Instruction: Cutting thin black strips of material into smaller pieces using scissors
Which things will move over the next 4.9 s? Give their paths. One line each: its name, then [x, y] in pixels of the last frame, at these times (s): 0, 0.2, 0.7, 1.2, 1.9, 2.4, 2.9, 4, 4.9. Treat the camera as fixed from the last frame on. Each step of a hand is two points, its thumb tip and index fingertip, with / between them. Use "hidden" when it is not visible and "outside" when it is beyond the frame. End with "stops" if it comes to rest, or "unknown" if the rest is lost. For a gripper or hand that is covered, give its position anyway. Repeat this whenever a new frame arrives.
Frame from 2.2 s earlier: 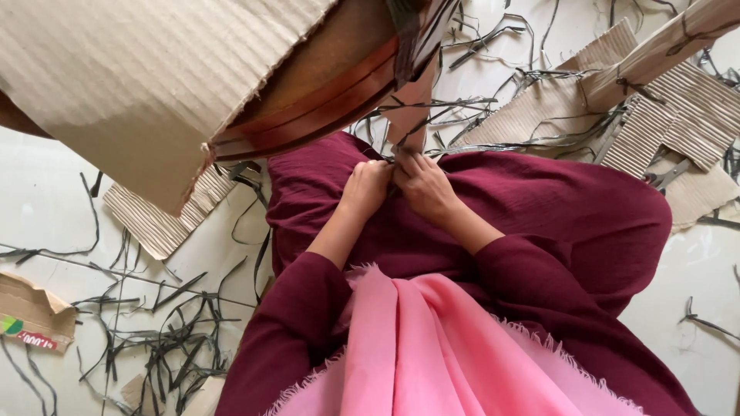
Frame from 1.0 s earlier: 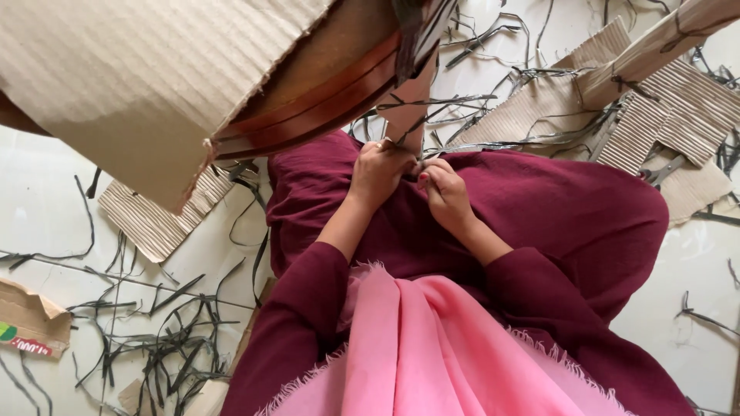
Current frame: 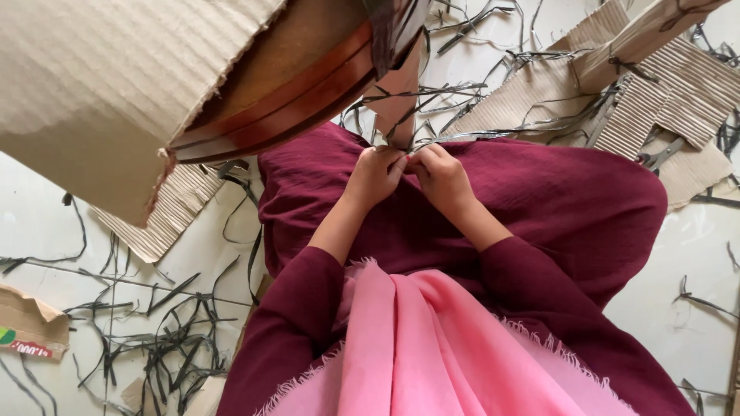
left hand: [408, 159]/[406, 159] [397, 155]/[393, 143] [390, 159]/[381, 147] [390, 168]/[398, 173] [392, 175]/[395, 180] [422, 142]/[416, 140] [420, 139]/[412, 139] [417, 147]/[411, 140] [412, 148]/[406, 142]
right hand: [410, 164]/[412, 161] [407, 160]/[401, 159] [410, 166]/[406, 168] [413, 161]/[408, 159] [418, 118]/[419, 116] [431, 124]/[431, 120] [421, 160]/[419, 152] [419, 143]/[416, 136] [422, 142]/[413, 145]

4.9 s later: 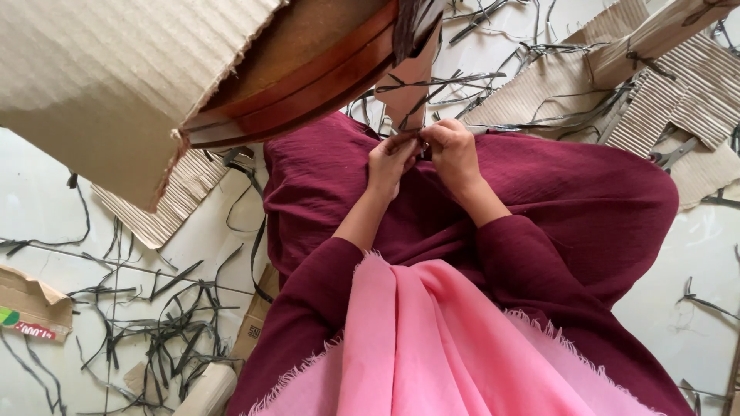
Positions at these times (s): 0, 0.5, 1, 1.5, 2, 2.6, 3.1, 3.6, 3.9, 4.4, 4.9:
wooden chair partly wrapped in cardboard: [249, 69] [249, 69] [249, 69] [249, 69] [249, 69] [249, 69] [249, 69] [235, 42] [221, 24] outside [44, 25]
short black plastic tie strip: [420, 141] [418, 138] [421, 134] [417, 134] [419, 135] [410, 135] [407, 138] [404, 139] [402, 142] hidden hidden
left hand: [418, 140]/[412, 133] [420, 138]/[415, 134] [408, 133]/[409, 137] [409, 139]/[410, 141] [409, 140]/[409, 137] [394, 148]/[405, 147] [390, 145]/[386, 128] [394, 144]/[382, 117] [396, 148]/[384, 116] [419, 132]/[396, 107] [381, 133]/[366, 114]
right hand: [429, 133]/[420, 136] [424, 138]/[422, 136] [445, 132]/[438, 126] [434, 112]/[433, 109] [433, 115]/[432, 111] [431, 102]/[432, 104] [424, 127]/[424, 120] [416, 141]/[419, 103] [401, 132]/[412, 106] [384, 142]/[392, 133] [370, 136]/[373, 121]

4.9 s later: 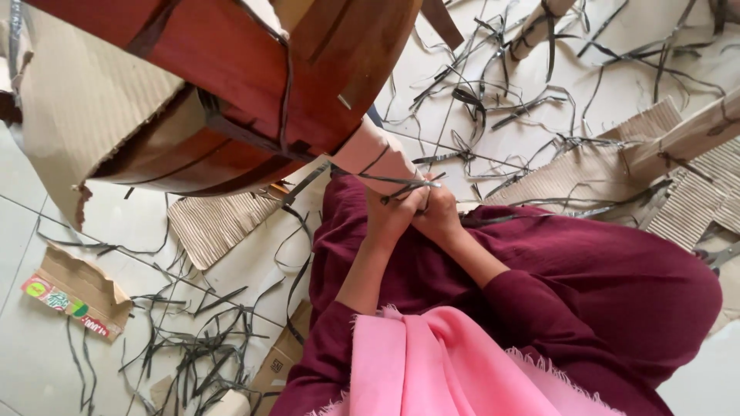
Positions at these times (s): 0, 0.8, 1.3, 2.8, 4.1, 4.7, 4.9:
wooden chair partly wrapped in cardboard: [225, 98] [120, 118] [69, 121] [190, 151] [172, 102] [179, 101] [175, 95]
short black plastic tie strip: hidden [376, 230] [343, 233] hidden [290, 259] [281, 246] [280, 238]
left hand: [422, 193]/[411, 176] [373, 194]/[347, 172] [337, 183]/[308, 159] [305, 237]/[268, 239] [257, 221]/[211, 220] [249, 206]/[203, 210] [243, 204]/[201, 202]
right hand: [412, 194]/[417, 182] [368, 226]/[378, 202] [342, 221]/[354, 197] [424, 186]/[417, 181] [420, 139]/[441, 116] [410, 134]/[423, 110] [398, 126]/[417, 104]

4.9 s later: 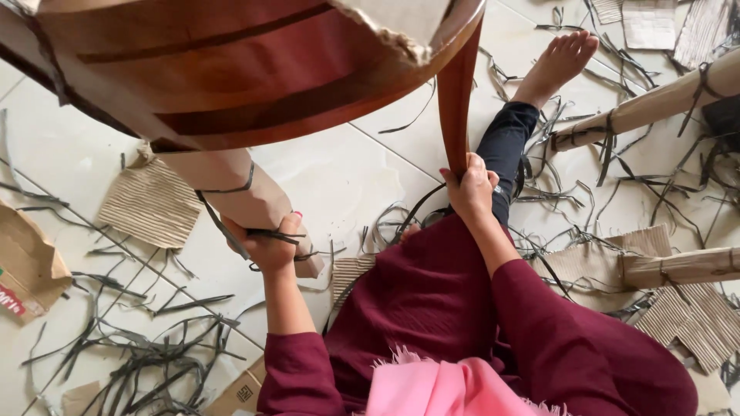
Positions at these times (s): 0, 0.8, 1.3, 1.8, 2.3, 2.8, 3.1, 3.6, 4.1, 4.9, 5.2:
wooden chair partly wrapped in cardboard: [254, 75] [270, 141] [249, 91] [303, 96] stops
short black plastic tie strip: [305, 257] hidden hidden [266, 225] stops
long black plastic strip: [468, 176] [468, 176] [468, 176] [468, 176] [464, 188] [361, 224] [300, 245] [299, 215] stops
bunch of thin black plastic strips: hidden hidden hidden hidden hidden hidden hidden [535, 187] [522, 184] [475, 200] [498, 176]
left hand: [286, 213]/[244, 200] [249, 216]/[243, 194] [307, 223]/[245, 224] [498, 250]/[501, 218] [525, 206]/[527, 209] [384, 238]/[372, 235] [477, 277]/[463, 237] [478, 262]/[472, 224] [478, 255]/[473, 226] [452, 188]/[466, 197] [456, 194]/[464, 191]
right hand: [441, 172]/[465, 158] [425, 183]/[438, 170] [450, 201]/[458, 187] [583, 295]/[586, 288] [564, 276]/[563, 271] [543, 281]/[539, 277] [541, 286]/[537, 281] [527, 215]/[526, 212] [481, 184]/[494, 187] [492, 222]/[498, 215] [506, 172]/[514, 164]

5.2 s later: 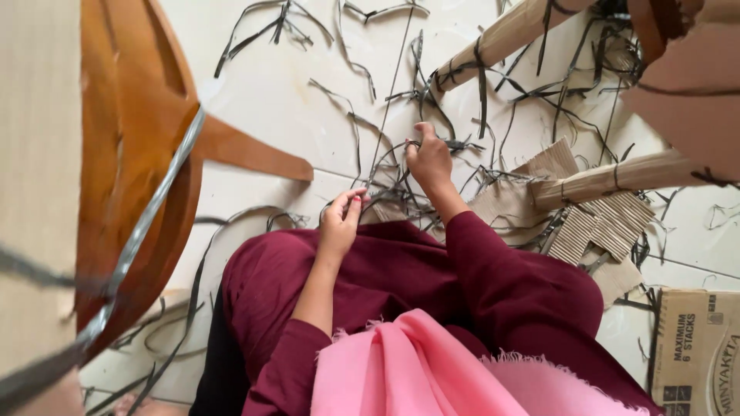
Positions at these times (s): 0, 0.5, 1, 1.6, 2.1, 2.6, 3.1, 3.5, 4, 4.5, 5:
bunch of thin black plastic strips: [399, 156] [392, 209] [413, 260] [449, 292] [428, 264] [412, 224] [370, 184] [388, 198] [456, 280] [461, 269] [452, 285]
left hand: [356, 198]/[365, 190] [373, 205]/[370, 194] [399, 233]/[410, 232] [445, 305]/[449, 292] [398, 254]/[395, 229] [387, 236]/[389, 216] [373, 215]/[371, 204] [363, 217]/[366, 180] [440, 282]/[452, 274] [429, 281]/[436, 268] [446, 289]/[453, 283]
right hand: [409, 143]/[416, 129] [380, 234]/[381, 228] [459, 263]/[459, 250] [439, 266]/[437, 262] [464, 247]/[485, 221] [428, 198]/[423, 185] [365, 121]/[367, 98] [402, 218]/[398, 202] [465, 279]/[463, 274] [478, 272]/[492, 255] [451, 286]/[444, 288]

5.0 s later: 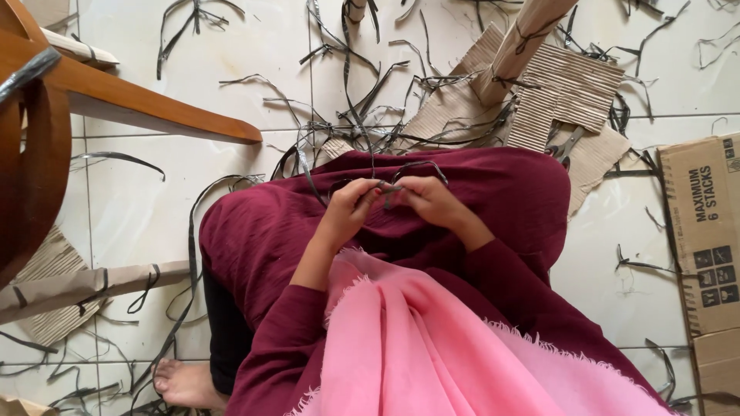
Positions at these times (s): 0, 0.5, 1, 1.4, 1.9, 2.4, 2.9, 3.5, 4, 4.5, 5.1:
bunch of thin black plastic strips: [387, 187] [442, 168] [394, 163] [377, 166] [382, 174] [361, 176] [380, 161] [368, 170] [380, 168] [351, 164] [376, 170]
left hand: [381, 191]/[386, 184] [374, 195]/[378, 192] [367, 204]/[364, 185] [373, 169]/[383, 158] [284, 166]/[299, 161] [315, 167]/[327, 160] [315, 170]/[326, 168] [372, 169]/[375, 163] [372, 176]/[376, 171] [343, 174]/[344, 169] [371, 177]/[368, 177]
right hand: [397, 193]/[389, 196] [488, 117]/[483, 143] [412, 134]/[414, 131] [386, 188]/[385, 183] [441, 116]/[437, 123] [381, 173]/[382, 159] [444, 117]/[441, 144] [378, 184]/[382, 180] [390, 156]/[387, 157] [420, 141]/[420, 133] [550, 167]/[551, 164]

